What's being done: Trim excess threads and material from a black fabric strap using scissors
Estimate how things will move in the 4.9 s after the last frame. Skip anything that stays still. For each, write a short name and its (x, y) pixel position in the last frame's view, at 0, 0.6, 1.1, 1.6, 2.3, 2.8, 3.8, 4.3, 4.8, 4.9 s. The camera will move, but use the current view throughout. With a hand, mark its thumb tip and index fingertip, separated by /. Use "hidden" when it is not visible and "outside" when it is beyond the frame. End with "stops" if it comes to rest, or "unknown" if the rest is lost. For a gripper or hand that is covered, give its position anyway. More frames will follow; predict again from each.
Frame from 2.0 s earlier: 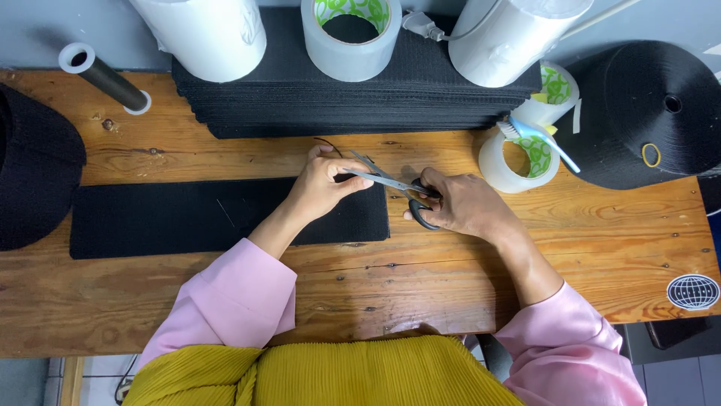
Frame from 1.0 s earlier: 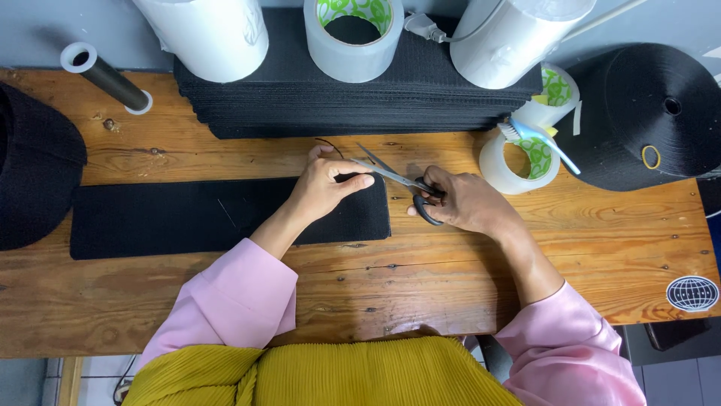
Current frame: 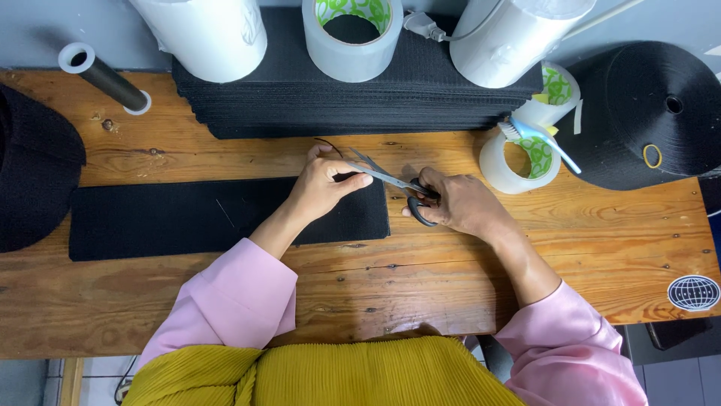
black-handled scissors: (400, 184) (400, 184) (399, 185) (401, 180) (398, 166) (394, 170) (400, 166) (400, 171) (404, 162) (405, 161)
left hand: (371, 178)/(370, 172) (370, 179)/(370, 173) (369, 179)/(371, 175) (370, 180)/(371, 176) (371, 181)/(371, 177) (371, 178)/(371, 172) (373, 172)/(373, 163) (368, 171)/(371, 162) (373, 162)/(374, 155) (375, 159)/(375, 153)
right hand: (414, 212)/(422, 197) (419, 210)/(428, 195) (417, 208)/(425, 193) (419, 204)/(425, 192) (393, 195)/(396, 192) (380, 205)/(386, 192) (378, 199)/(383, 190) (378, 204)/(383, 193) (382, 191)/(387, 187) (382, 190)/(386, 185)

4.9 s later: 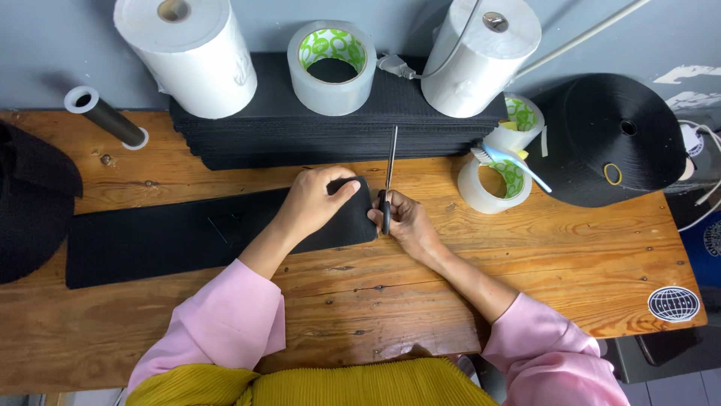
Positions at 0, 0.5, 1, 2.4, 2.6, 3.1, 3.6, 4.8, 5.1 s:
black-handled scissors: (389, 185) (392, 185) (391, 185) (389, 185) (390, 183) (397, 177) (391, 187) (373, 180) (376, 181)
long black fabric strap: (222, 231) (220, 234) (221, 232) (223, 231) (224, 231) (222, 235) (220, 235) (237, 267) (244, 275)
left hand: (357, 183)/(358, 177) (353, 183)/(354, 184) (355, 180)/(358, 183) (355, 182)/(356, 183) (360, 182)/(360, 183) (355, 187)/(352, 187) (350, 178)/(347, 177) (325, 170)/(319, 172) (328, 176)/(323, 178)
right hand: (367, 213)/(371, 208) (367, 212)/(373, 208) (367, 211)/(373, 206) (367, 212)/(372, 207) (367, 212)/(373, 206) (372, 205)/(377, 200) (369, 222)/(374, 209) (350, 215)/(356, 208) (355, 218)/(357, 208)

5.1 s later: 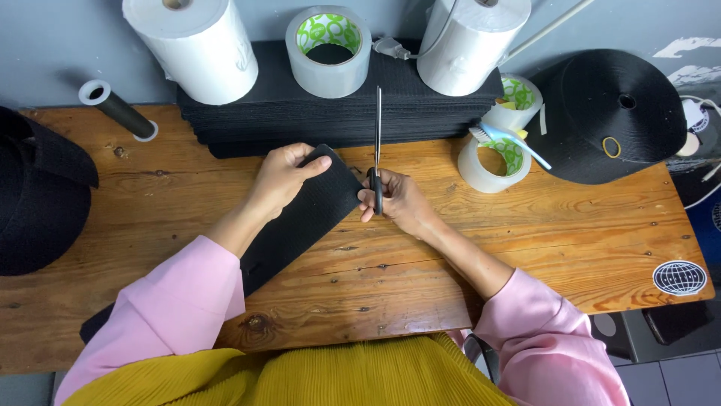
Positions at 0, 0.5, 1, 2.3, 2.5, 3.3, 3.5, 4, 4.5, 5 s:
black-handled scissors: (376, 161) (368, 165) (372, 163) (365, 184) (358, 188) (352, 191) stops
long black fabric strap: (254, 254) (260, 253) (265, 248) (258, 240) stops
left hand: (330, 159)/(326, 162) (327, 165)/(322, 140) (336, 165)/(316, 130) (318, 161)/(306, 158) (312, 160)/(302, 157) (311, 157)/(302, 155) (312, 158)/(302, 155) (312, 158)/(302, 156) stops
right hand: (357, 197)/(359, 189) (351, 199)/(356, 193) (354, 196)/(361, 190) (357, 209)/(364, 214) (349, 214)/(357, 220) (343, 216)/(351, 223) (343, 215)/(351, 222) (342, 215)/(352, 224) (340, 213)/(347, 226) (340, 214)/(346, 227)

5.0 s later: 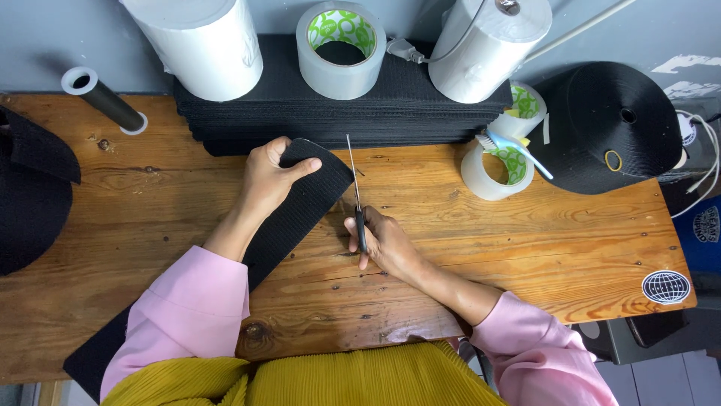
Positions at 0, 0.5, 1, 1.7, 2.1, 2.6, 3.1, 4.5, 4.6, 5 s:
right hand: (347, 221)/(351, 234) (352, 215)/(351, 232) (350, 215)/(351, 231) (349, 217)/(352, 234) (349, 216)/(352, 232) (350, 216)/(354, 231) (351, 219)/(358, 234) (357, 220)/(366, 239) (357, 219)/(364, 237) (355, 216)/(361, 233)

